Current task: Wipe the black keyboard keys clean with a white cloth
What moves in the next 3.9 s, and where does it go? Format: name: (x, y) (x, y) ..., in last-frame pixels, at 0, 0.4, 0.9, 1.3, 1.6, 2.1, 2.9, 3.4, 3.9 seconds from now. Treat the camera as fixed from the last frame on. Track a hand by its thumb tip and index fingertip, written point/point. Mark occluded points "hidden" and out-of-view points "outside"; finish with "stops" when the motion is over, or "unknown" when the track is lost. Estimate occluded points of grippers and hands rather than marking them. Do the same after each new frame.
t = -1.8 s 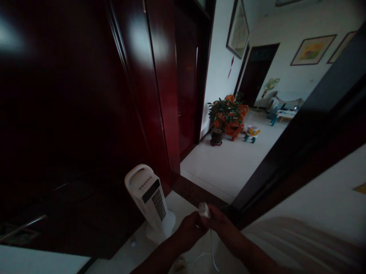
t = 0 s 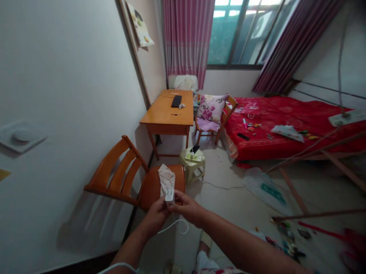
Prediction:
white charger with cable: (170, 196) (203, 170) (219, 160) (219, 137) (218, 125) (223, 114) (208, 105) (195, 108) (192, 122)
left hand: (178, 206)/(180, 197) (210, 178)/(210, 172) (225, 166)/(226, 162) (222, 141)/(226, 141) (221, 128)/(224, 130) (225, 116)/(227, 117) (213, 103)/(214, 106) (198, 108)/(195, 109) (197, 123)/(195, 125)
right hand: (169, 210)/(166, 196) (205, 179)/(198, 172) (222, 164)/(215, 161) (221, 139)/(215, 138) (220, 126)/(215, 126) (226, 116)/(221, 115) (212, 104)/(207, 106) (200, 104)/(196, 108) (196, 117)/(194, 121)

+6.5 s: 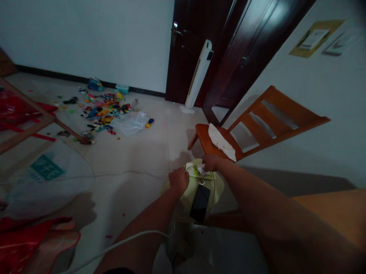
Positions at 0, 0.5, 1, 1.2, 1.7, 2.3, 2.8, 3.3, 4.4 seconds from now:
white charger with cable: (201, 168) (199, 168) (199, 170) (199, 171) (198, 171) (196, 171) (197, 170) (196, 173) (203, 174)
left hand: (188, 174)/(186, 174) (188, 172)/(188, 166) (188, 172)/(188, 166) (188, 172)/(188, 166) (188, 172)/(188, 166) (189, 172)/(188, 166) (189, 172)/(189, 166) (189, 173)/(189, 166) (199, 177)/(198, 166)
right hand: (202, 166)/(202, 163) (201, 169)/(203, 165) (200, 170)/(201, 165) (198, 169)/(202, 164) (197, 167)/(199, 165) (197, 170)/(198, 166) (200, 172)/(201, 166) (200, 174)/(200, 169) (205, 170)/(206, 167)

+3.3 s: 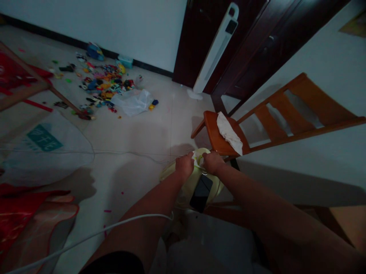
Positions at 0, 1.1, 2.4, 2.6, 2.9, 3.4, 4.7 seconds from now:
white charger with cable: (202, 162) (209, 163) (213, 162) stops
left hand: (193, 161)/(194, 154) (204, 166)/(203, 155) (206, 165)/(206, 154) (204, 165)/(201, 152) (187, 167)/(184, 161) outside unknown
right hand: (205, 164)/(205, 158) (210, 160)/(211, 157) (212, 159)/(213, 154) (224, 164)/(226, 159) (228, 182)/(231, 173) outside/(265, 229) unknown

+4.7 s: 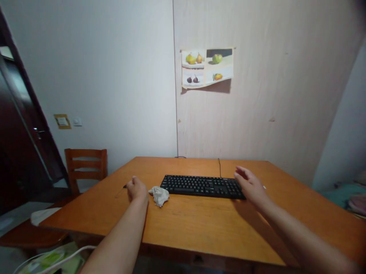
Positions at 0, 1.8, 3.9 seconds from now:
small white cloth: (160, 196) (160, 196) (202, 187)
left hand: (136, 177)/(142, 180) (158, 173)/(156, 181) (193, 177)/(192, 175)
right hand: (235, 174)/(234, 167) (242, 165)/(245, 159) (200, 179)/(200, 177)

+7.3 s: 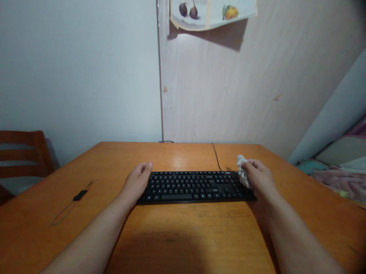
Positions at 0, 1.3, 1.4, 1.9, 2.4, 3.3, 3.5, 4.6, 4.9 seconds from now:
small white cloth: (243, 172) (204, 193) (202, 193) (167, 186) (158, 188) (190, 186) (195, 186) (188, 182) (199, 183)
left hand: (153, 164)/(153, 167) (167, 183)/(161, 166) (168, 190)/(161, 167) (165, 208)/(162, 171) (164, 207)/(163, 172) (164, 205)/(163, 173) stops
right hand: (240, 163)/(242, 165) (196, 185)/(197, 187) (194, 184)/(194, 187) (169, 186)/(169, 185) (163, 189)/(162, 189) (191, 188)/(189, 189) (198, 188)/(196, 189) (191, 185)/(188, 184) (203, 185)/(200, 185)

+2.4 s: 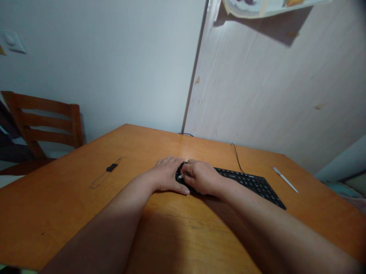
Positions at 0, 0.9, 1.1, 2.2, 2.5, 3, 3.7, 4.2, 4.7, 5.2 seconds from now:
small white cloth: (181, 175) (212, 180) (217, 182) (210, 176) (221, 179) (234, 182) (236, 175) (236, 171) hidden hidden
right hand: (187, 177)/(184, 177) (213, 182)/(211, 183) (221, 184)/(218, 184) (214, 179)/(210, 178) (225, 182)/(221, 181) (240, 186)/(236, 186) (237, 177)/(235, 178) (236, 172)/(235, 172) (245, 182)/(238, 181) (251, 196)/(251, 200)

